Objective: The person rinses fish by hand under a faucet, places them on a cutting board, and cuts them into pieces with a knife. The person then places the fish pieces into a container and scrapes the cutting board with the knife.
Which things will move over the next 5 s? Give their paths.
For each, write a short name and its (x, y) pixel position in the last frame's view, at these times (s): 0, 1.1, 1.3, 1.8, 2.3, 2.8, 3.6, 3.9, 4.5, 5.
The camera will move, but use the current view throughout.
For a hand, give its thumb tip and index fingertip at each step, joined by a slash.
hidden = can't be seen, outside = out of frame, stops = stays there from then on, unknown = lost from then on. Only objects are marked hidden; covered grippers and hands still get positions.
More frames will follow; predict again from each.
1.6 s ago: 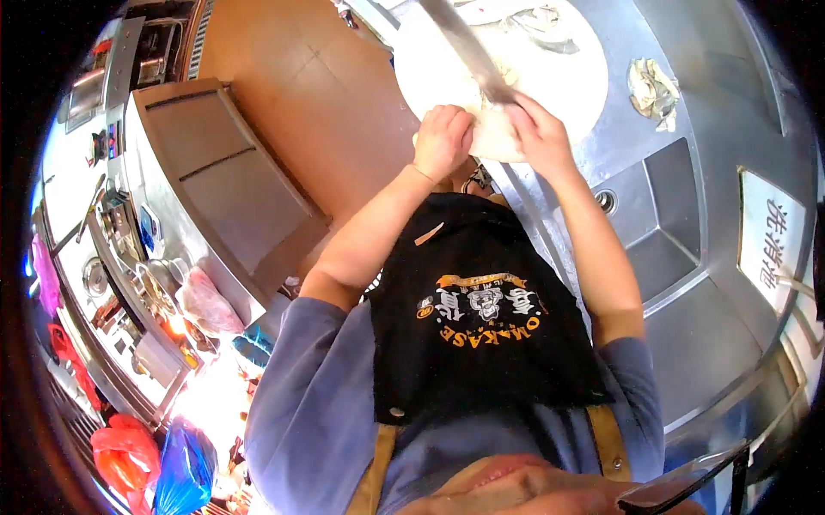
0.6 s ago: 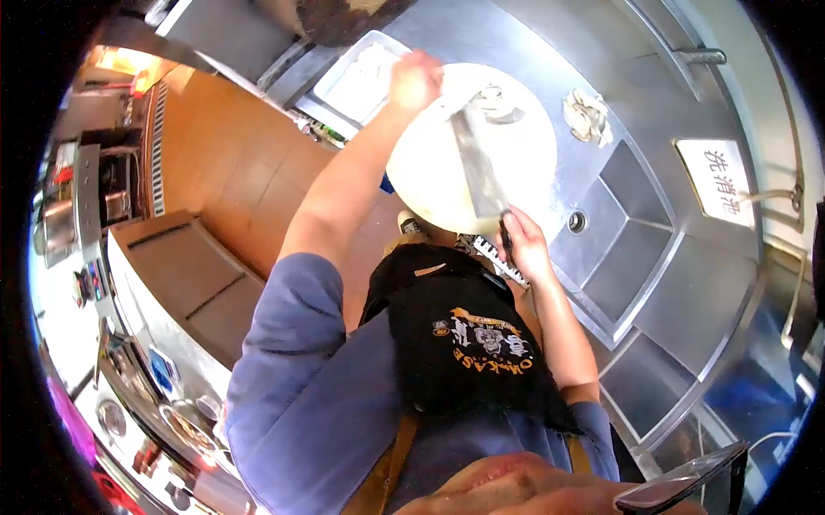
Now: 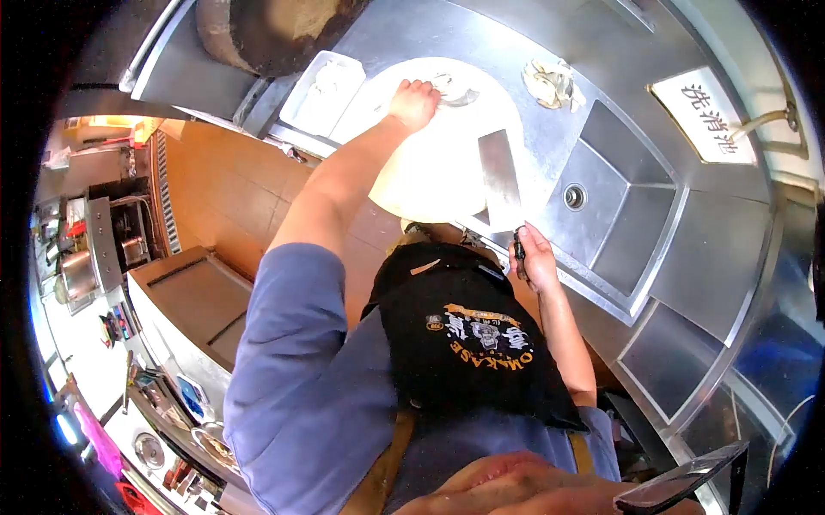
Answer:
steel cleaver with black handle: (503, 187) (509, 152) (471, 156) (466, 151) (422, 173) (373, 145) (438, 189) (393, 141) (410, 160) (398, 155)
pale fish fillet: (451, 95) (429, 181) (418, 187) (414, 194) (406, 178) (407, 170) (425, 191) (428, 186) (431, 185) (433, 192)
left hand: (432, 104)/(434, 97) (415, 204)/(413, 201) (415, 185)/(417, 180) (404, 225)/(407, 225) (404, 174)/(402, 168) (412, 181)/(412, 175) (430, 195)/(428, 189) (432, 198)/(432, 191) (431, 199)/(429, 194) (433, 205)/(434, 198)
right hand: (525, 226)/(515, 220) (532, 197)/(532, 178) (504, 193)/(499, 177) (500, 189)/(492, 177) (470, 193)/(461, 181) (412, 157)/(409, 151) (487, 209)/(477, 195) (430, 158)/(423, 148) (443, 176)/(435, 164) (431, 169)/(423, 158)

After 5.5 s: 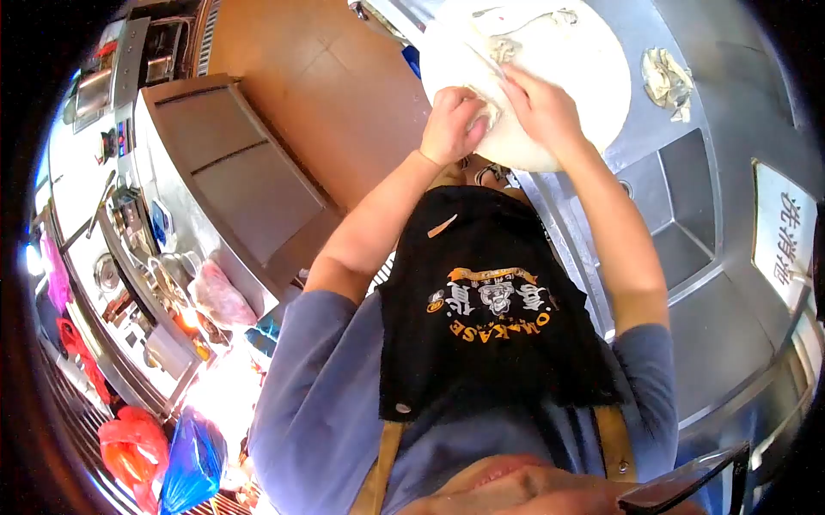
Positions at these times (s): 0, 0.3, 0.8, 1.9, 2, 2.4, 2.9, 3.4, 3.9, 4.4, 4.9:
steel cleaver with black handle: (480, 57) (470, 86) (451, 66) (489, 68) (490, 92) (503, 90) (478, 55) (488, 111) (462, 79) (486, 69) (523, 134)
pale fish fillet: (489, 106) (488, 112) (488, 120) (491, 90) (499, 86) (504, 78) (500, 79) (504, 80) (505, 76) (505, 70) (512, 96)
left hand: (482, 116)/(483, 105) (482, 119)/(484, 112) (479, 122)/(482, 116) (474, 123)/(461, 111) (487, 125)/(474, 115) (480, 103)/(478, 94) (477, 106)/(477, 101) (475, 118)/(478, 110) (477, 122)/(479, 115) (473, 120)/(480, 114) (528, 108)/(521, 81)
right hand: (505, 86)/(502, 70) (501, 118)/(497, 102) (494, 107)/(490, 92) (524, 115)/(525, 100) (531, 135)/(531, 119) (538, 145)/(538, 127) (514, 106)/(516, 92) (509, 147)/(512, 131) (498, 125)/(500, 109) (505, 104)/(505, 85) (539, 174)/(526, 180)

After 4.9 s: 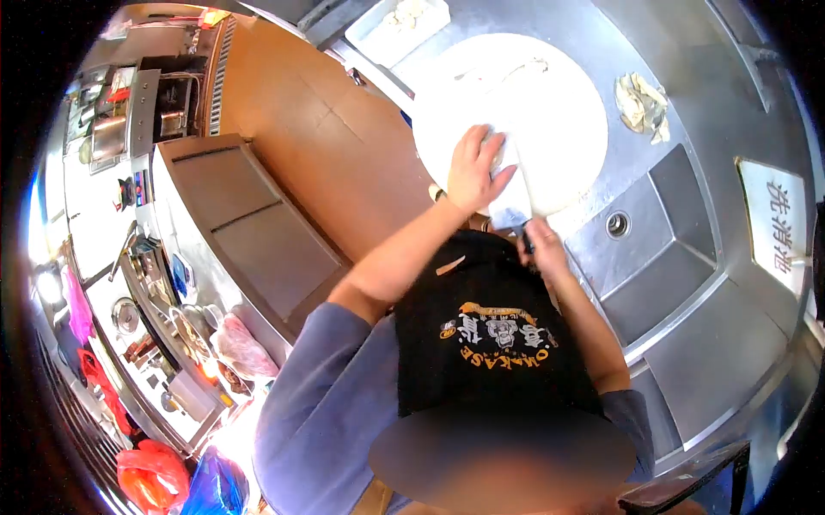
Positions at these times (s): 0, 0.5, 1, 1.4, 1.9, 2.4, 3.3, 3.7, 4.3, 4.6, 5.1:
steel cleaver with black handle: (511, 187) (508, 85) (570, 175) (548, 168) (537, 178) (571, 129) (576, 165) (555, 151) (531, 86) (502, 98) (500, 83)
pale fish fillet: (498, 152) (401, 9) (415, 13) (415, 13) (415, 13) (415, 13) (415, 13) (415, 13) hidden hidden hidden
long gray-skinned fish fillet: (509, 72) (509, 72) (509, 72) (509, 72) (501, 47) outside (481, 132) (487, 135) (486, 138) (482, 142) (476, 143)
left hand: (509, 164)/(500, 140) outside (480, 81)/(481, 80) (626, 174)/(657, 176) (517, 26)/(513, 21) outside (415, 151)/(425, 151) (489, 144)/(493, 135) (519, 140)/(523, 132) (522, 143)/(525, 137) (515, 147)/(520, 140)
right hand: (529, 222)/(518, 229) (534, 156)/(526, 139) (575, 231)/(572, 218) (559, 228)/(553, 219) (545, 239)/(549, 217) (546, 171)/(563, 156) (573, 225)/(581, 208) (576, 203)/(574, 189) (557, 126)/(557, 113) (541, 140)/(542, 127) (523, 114)/(523, 102)

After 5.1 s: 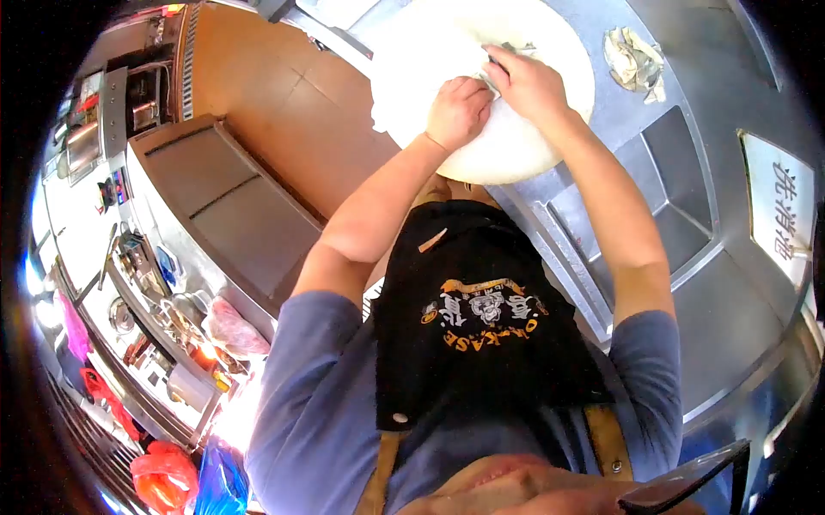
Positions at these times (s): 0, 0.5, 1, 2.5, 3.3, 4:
steel cleaver with black handle: (464, 36) (480, 48) (479, 86) (405, 51) (510, 92) (471, 64)
long gray-skinned fish fillet: (441, 103) (439, 99) (427, 102) (407, 105) (461, 92) (458, 92)
left hand: (486, 106)/(490, 98) (479, 103)/(481, 97) (467, 106)/(470, 99) (447, 116)/(449, 106) (483, 108)/(486, 100) (482, 106)/(484, 99)
right hand: (492, 69)/(494, 55) (495, 73)/(499, 60) (505, 117)/(507, 99) (449, 93)/(456, 77) (543, 149)/(548, 131) (510, 116)/(512, 101)

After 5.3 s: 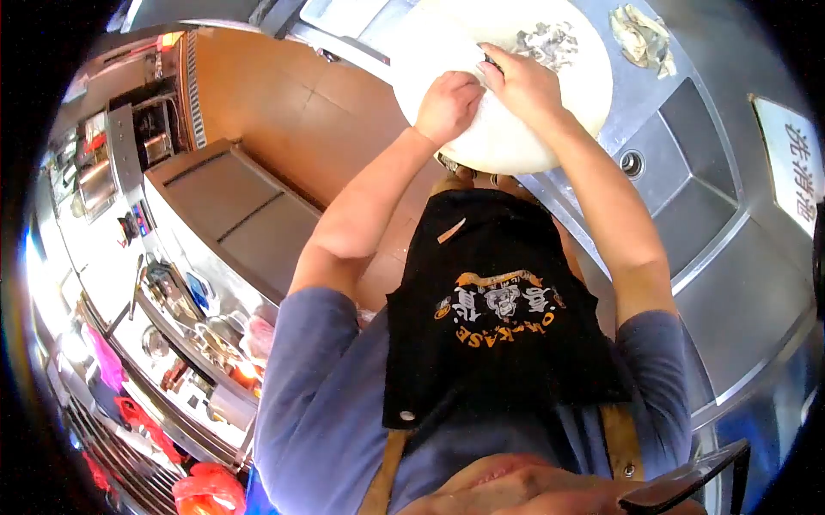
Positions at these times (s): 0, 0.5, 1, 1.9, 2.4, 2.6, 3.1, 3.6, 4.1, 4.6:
steel cleaver with black handle: (458, 39) (463, 38) (460, 82) (445, 82) (591, 52) (560, 75) (507, 111) (451, 34) (595, 108) (656, 228)
long gray-skinned fish fillet: (458, 85) (461, 78) (515, 54) (516, 52) (541, 46) (517, 57) (498, 54) outside stops
left hand: (478, 99)/(481, 94) (463, 96)/(465, 89) (459, 100)/(461, 92) (451, 104)/(452, 98) (449, 92)/(450, 88) (470, 74)/(467, 63) (513, 65)/(503, 45) outside outside (637, 52)/(629, 42)
right hand: (488, 70)/(489, 56) (499, 84)/(505, 68) (495, 116)/(496, 99) (487, 124)/(491, 105) (603, 108)/(611, 92) (581, 134)/(589, 113) (515, 157)/(509, 146) (464, 98)/(470, 79) (570, 155)/(584, 145) (631, 255)/(629, 249)

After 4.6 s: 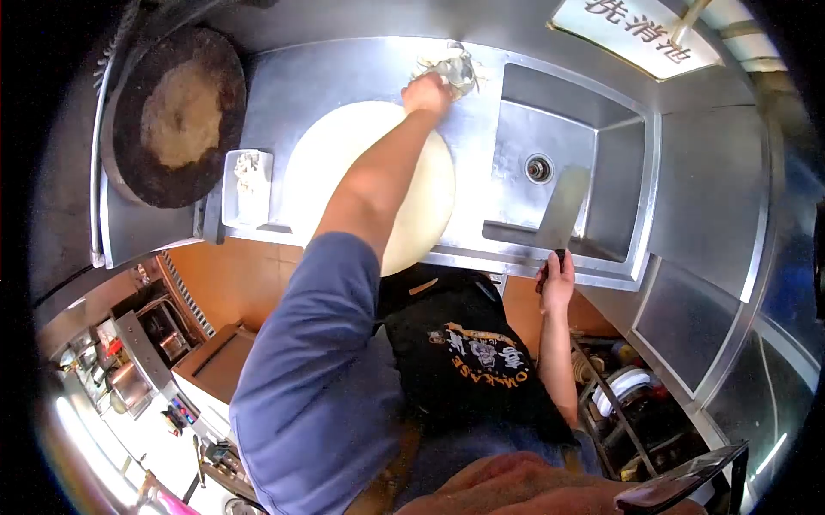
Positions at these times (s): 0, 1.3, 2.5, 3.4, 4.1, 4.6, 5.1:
steel cleaver with black handle: (562, 214) (388, 200) (371, 193) (400, 242) (365, 232) (371, 268) (383, 242)
pale yellowish fish piece: (445, 75) (326, 194) (311, 205) (332, 211) (329, 232) stops
left hand: (447, 89)/(439, 86) (334, 185)/(322, 185) (301, 212)/(295, 200) (309, 206)/(304, 202) (314, 242)/(308, 242) (308, 225)/(306, 227) (310, 227)/(306, 226)
right hand: (554, 254)/(552, 250) (420, 232)/(425, 233) (401, 231)/(393, 195) (439, 272)/(421, 234) (403, 266)/(384, 228) (416, 296)/(386, 267) (418, 269)/(406, 233)

